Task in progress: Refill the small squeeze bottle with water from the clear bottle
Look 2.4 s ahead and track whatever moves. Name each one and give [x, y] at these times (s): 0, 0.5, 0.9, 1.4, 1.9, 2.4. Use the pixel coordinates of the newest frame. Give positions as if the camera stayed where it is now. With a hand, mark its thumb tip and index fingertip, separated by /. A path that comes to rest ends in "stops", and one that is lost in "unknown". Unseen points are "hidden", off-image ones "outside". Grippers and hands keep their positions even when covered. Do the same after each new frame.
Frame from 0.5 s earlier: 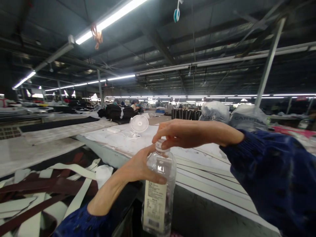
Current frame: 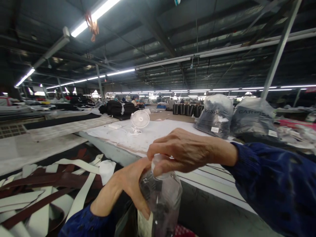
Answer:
clear plastic bottle with white cap: [161, 201] [162, 217] [165, 195] [164, 213] [165, 209] [163, 224]
right hand: [150, 170]/[152, 162] [143, 186]/[149, 170] [156, 164]/[162, 165] [151, 180]/[155, 170] [156, 188]/[157, 175] [155, 202]/[160, 192]

